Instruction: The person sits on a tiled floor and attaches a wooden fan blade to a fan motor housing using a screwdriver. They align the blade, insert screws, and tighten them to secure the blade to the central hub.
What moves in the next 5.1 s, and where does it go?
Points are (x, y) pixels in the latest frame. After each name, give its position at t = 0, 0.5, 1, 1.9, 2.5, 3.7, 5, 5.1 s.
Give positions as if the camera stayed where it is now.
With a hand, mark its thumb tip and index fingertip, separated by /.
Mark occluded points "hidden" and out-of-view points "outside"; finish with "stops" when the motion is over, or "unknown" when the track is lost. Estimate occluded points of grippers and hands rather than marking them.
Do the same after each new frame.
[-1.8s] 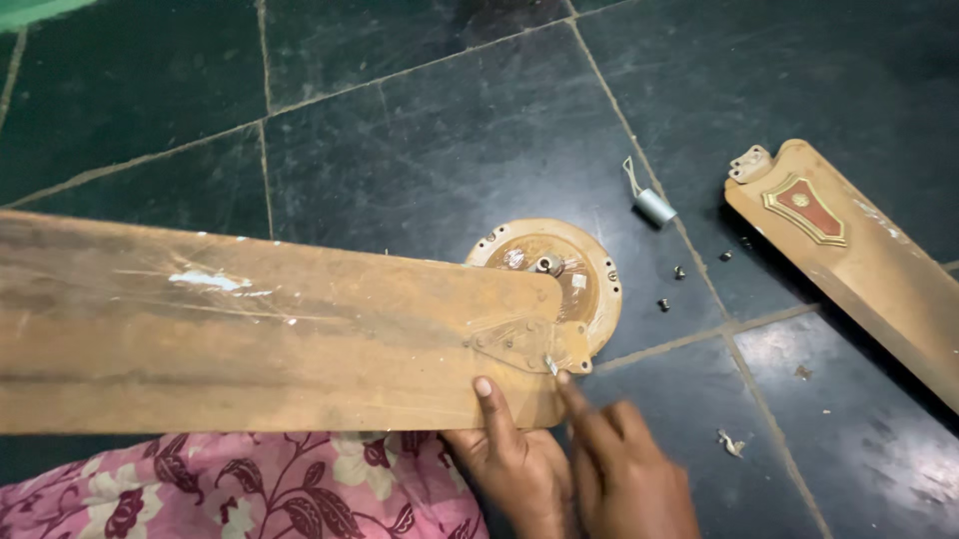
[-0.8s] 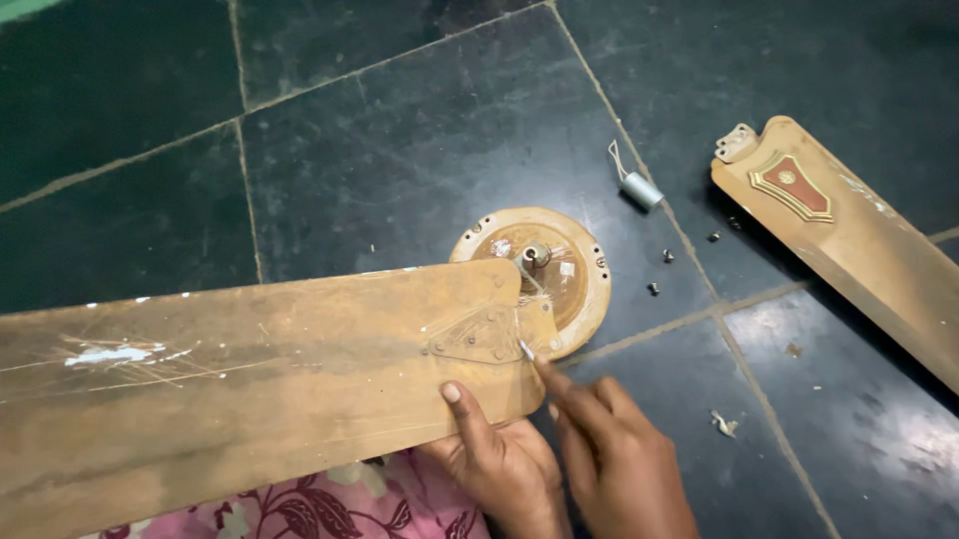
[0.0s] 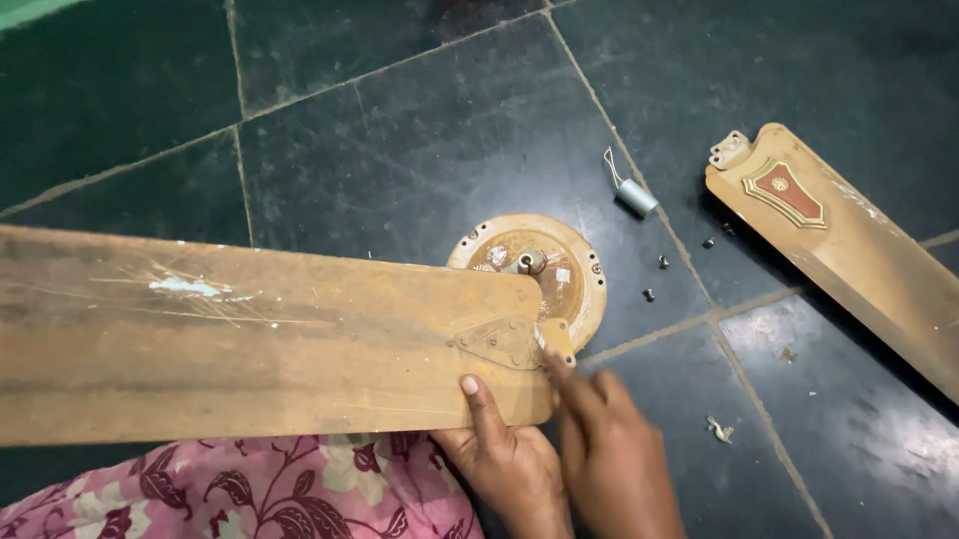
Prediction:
scratched tan fan blade: (247, 341) (236, 347) (218, 360) (216, 351) (225, 344) (223, 339) (240, 336) (242, 332)
yellow-handled screwdriver: (550, 359) (546, 381) (572, 381) (542, 370) (565, 363) (545, 381) (544, 353) (546, 357)
right hand: (568, 411)/(552, 350) (561, 425)/(547, 366) (601, 445)/(589, 385) (566, 422)/(549, 372) (581, 406)/(579, 349) (566, 431)/(547, 363) (568, 401)/(554, 348) (567, 410)/(555, 356)

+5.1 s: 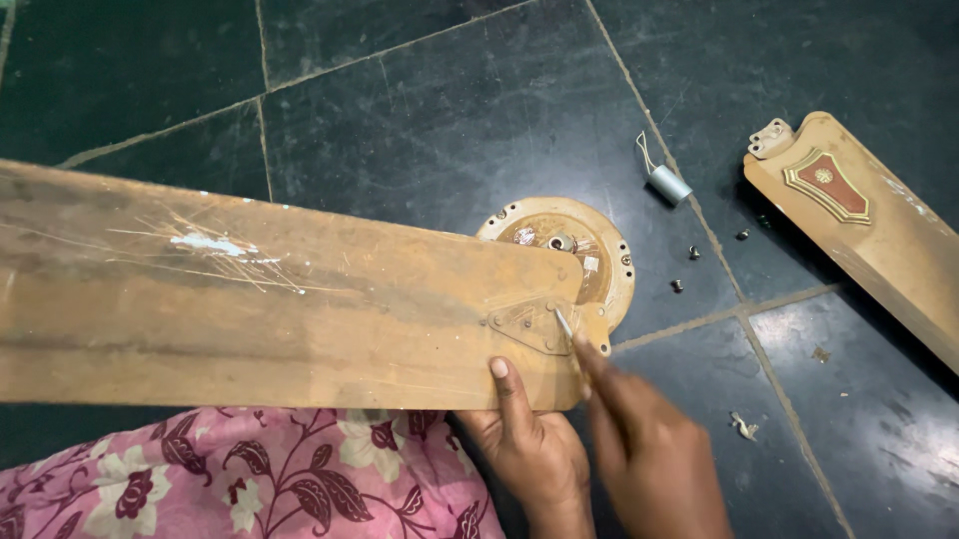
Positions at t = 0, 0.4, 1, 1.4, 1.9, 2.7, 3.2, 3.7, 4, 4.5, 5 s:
scratched tan fan blade: (273, 305) (276, 310) (270, 306) (280, 304) (209, 380) (228, 342) (302, 319) (361, 323) (318, 352) (326, 342) (301, 366)
yellow-handled screwdriver: (577, 347) (582, 347) (586, 352) (590, 343) (675, 355) (709, 313) (673, 339) (646, 333) (671, 322) (714, 303) (548, 368)
round fan motor housing: (560, 260) (560, 260) (560, 260) (560, 260) (560, 260) (560, 260) (560, 260) (560, 260) (550, 270) (620, 286) (617, 291)
left hand: (498, 368)/(469, 344) (495, 368)/(466, 346) (497, 369)/(469, 346) (505, 371)/(472, 347) (458, 388)/(411, 376) (462, 378)/(411, 347) (463, 358)/(457, 323) (444, 381)/(457, 337) (396, 411)/(405, 375) (414, 402)/(430, 364) (378, 421)/(393, 378)
right hand: (596, 402)/(586, 346) (595, 396)/(587, 340) (601, 405)/(591, 349) (607, 395)/(600, 343) (672, 387)/(688, 335) (692, 339)/(708, 313) (657, 345)/(657, 350) (614, 334)/(623, 341) (608, 295)/(598, 311) (707, 300)/(701, 317) (553, 383)/(557, 365)

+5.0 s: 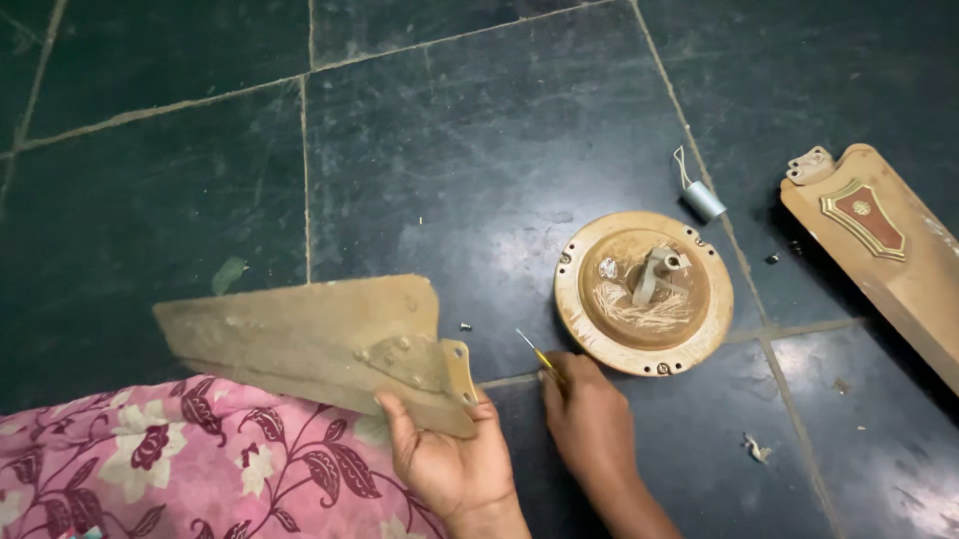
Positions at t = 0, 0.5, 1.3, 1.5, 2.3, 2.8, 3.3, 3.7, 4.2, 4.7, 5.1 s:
scratched tan fan blade: (307, 341) (302, 355) (357, 338) (290, 300) (238, 256) (227, 249) (234, 243) (241, 271) (230, 275) (210, 339) (263, 306)
yellow-handled screwdriver: (545, 361) (545, 382) (544, 417) (544, 417) (544, 417) (544, 417) (544, 417) (544, 417) (544, 417) (546, 382) (653, 260)
small metal screw: (466, 326) (466, 326) (566, 323) (611, 322) (563, 321) (562, 321) (571, 326) (571, 324) (568, 327) (535, 326) (560, 320)
left hand: (378, 399)/(395, 360) (370, 413)/(383, 366) (434, 379)/(448, 352) (458, 371)/(431, 344) (476, 370)/(450, 346) (477, 375)/(464, 354) (477, 373)/(459, 351) (464, 375)/(441, 354) (457, 376)/(433, 355) (423, 390)/(394, 358) (445, 372)/(418, 348)
right hand: (548, 377)/(553, 360) (484, 358)/(481, 326) (575, 332)/(569, 313) (624, 331)/(620, 307) (584, 332)/(584, 315) (592, 339)/(579, 318) (598, 314)/(593, 315) (601, 322)/(599, 315) (589, 341)/(605, 345) (548, 400)/(561, 381) (615, 264)/(656, 243)

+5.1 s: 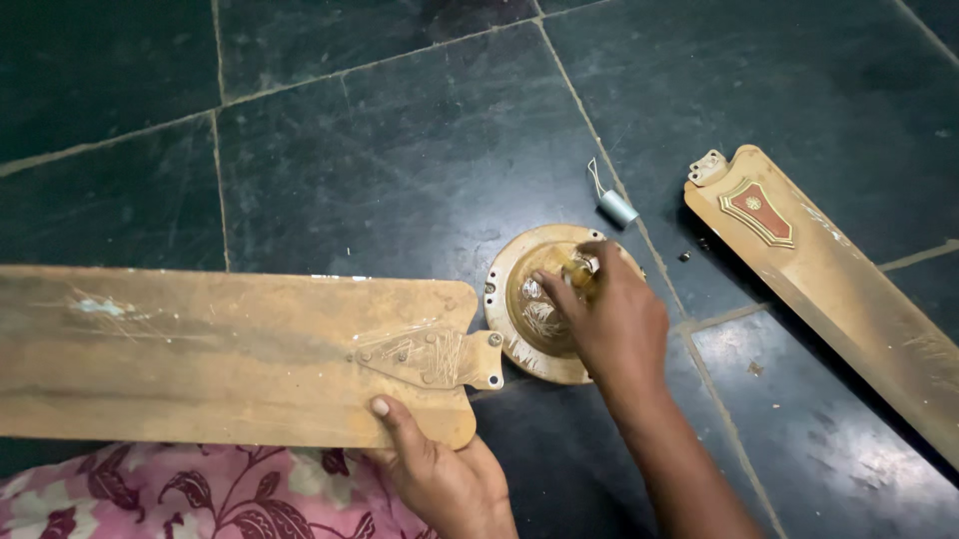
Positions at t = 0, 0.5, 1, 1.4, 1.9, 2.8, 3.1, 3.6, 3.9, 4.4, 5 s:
scratched tan fan blade: (172, 356) (207, 335) (234, 318) (320, 329) (313, 331) (170, 342) (214, 353) (173, 345) (187, 327) (108, 292) (85, 335)
yellow-handled screwdriver: (577, 274) (583, 308) (615, 298) (626, 306) (665, 299) (580, 183) (486, 152) (368, 97) (371, 102) (444, 93) (541, 235)
round fan motor housing: (562, 302) (559, 310) (572, 324) (576, 323) (564, 336) stops
small metal screw: (494, 340) (498, 334) (515, 327) (496, 306) (392, 66) (392, 66) (392, 66) hidden hidden hidden (493, 298)
left hand: (378, 405)/(354, 380) (388, 389)/(365, 364) (397, 383)/(385, 354) (408, 369)/(421, 331) (449, 368)/(424, 344) (422, 369)/(386, 353) (406, 358)/(381, 347) (430, 361)/(407, 348) (440, 363)/(418, 341) (429, 343)/(400, 321) (440, 376)/(414, 362)
right hand: (547, 278)/(584, 254) (591, 318)/(588, 294) (604, 310)/(609, 292) (606, 321)/(612, 290) (647, 320)/(638, 296) (564, 201)/(560, 187) (496, 168)/(480, 150) (393, 103)/(377, 86) (398, 105)/(397, 105) (456, 145)/(452, 137) (520, 288)/(506, 284)

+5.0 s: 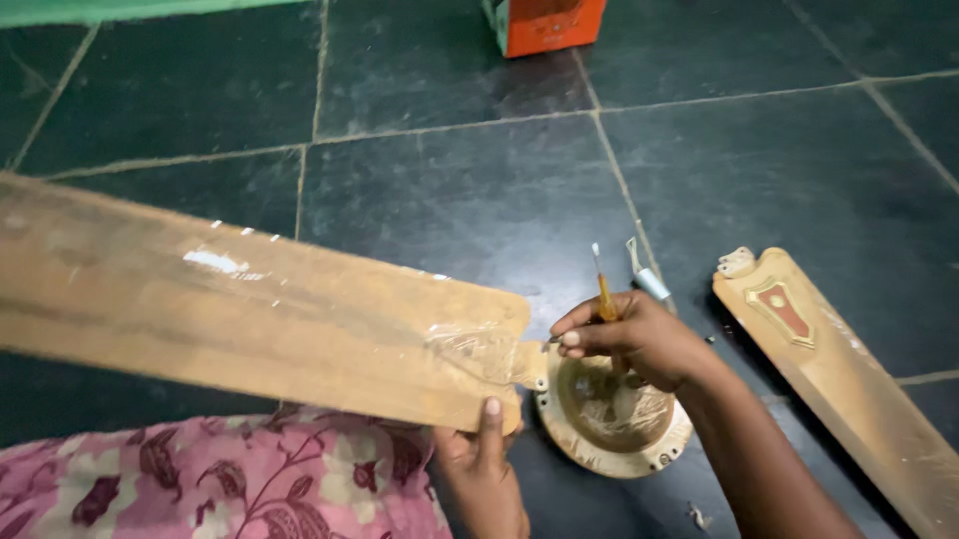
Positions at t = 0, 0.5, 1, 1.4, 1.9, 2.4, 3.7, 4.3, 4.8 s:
scratched tan fan blade: (225, 307) (237, 285) (249, 273) (269, 288) (327, 326) (317, 309) (358, 347) stops
yellow-handled screwdriver: (605, 295) (588, 297) (575, 298) (547, 309) (526, 313) (509, 304) (505, 308) stops
left hand: (493, 401)/(470, 385) (491, 397)/(465, 377) (493, 394)/(467, 374) (486, 395)/(458, 379) (486, 397)/(453, 380) (484, 387)/(450, 367) (476, 396)/(448, 378) stops
right hand: (574, 337)/(561, 332) (560, 343)/(551, 341) (547, 345)/(550, 341) (543, 352)/(538, 345) (538, 353)/(536, 343) (526, 338)/(526, 325) (530, 329)/(524, 323) (533, 338)/(530, 329) (536, 338)/(533, 329)

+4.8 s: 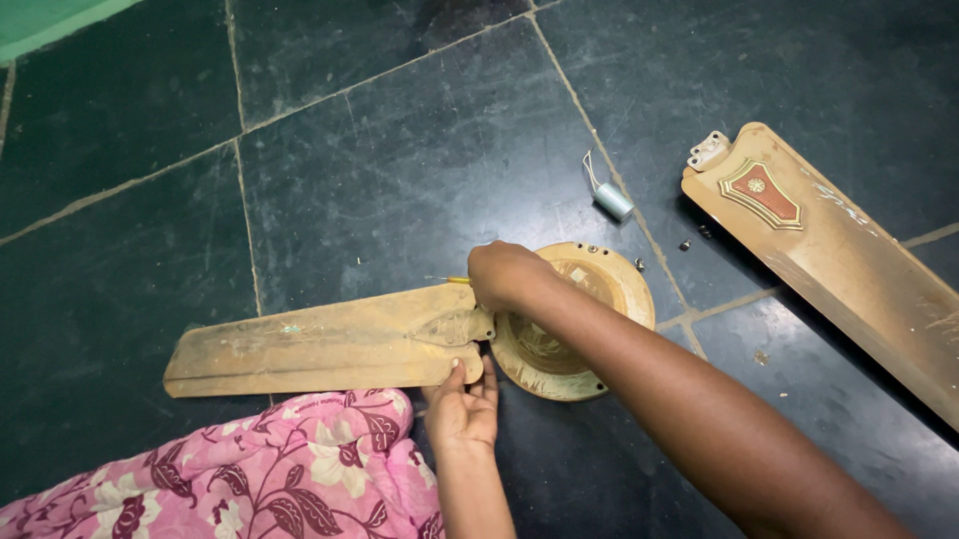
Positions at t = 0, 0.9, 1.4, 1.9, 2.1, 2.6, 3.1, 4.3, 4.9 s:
yellow-handled screwdriver: (458, 280) (459, 283) (459, 283) (459, 282) (457, 281) (457, 283) (455, 281) (522, 308) (520, 302)
left hand: (458, 364)/(432, 354) (463, 360)/(438, 353) (464, 363)/(437, 357) (441, 375)/(390, 391) (474, 362)/(426, 345) (510, 361)/(482, 327) (515, 366)/(484, 326) (513, 365)/(493, 328) (509, 342)/(483, 313)
right hand: (493, 298)/(492, 288) (489, 297)/(487, 290) (488, 302)/(490, 293) (484, 299)/(483, 296) (485, 295)/(488, 291) (490, 291)/(490, 286) (484, 296)/(487, 290) (552, 305)/(542, 291) (527, 297)/(525, 288)

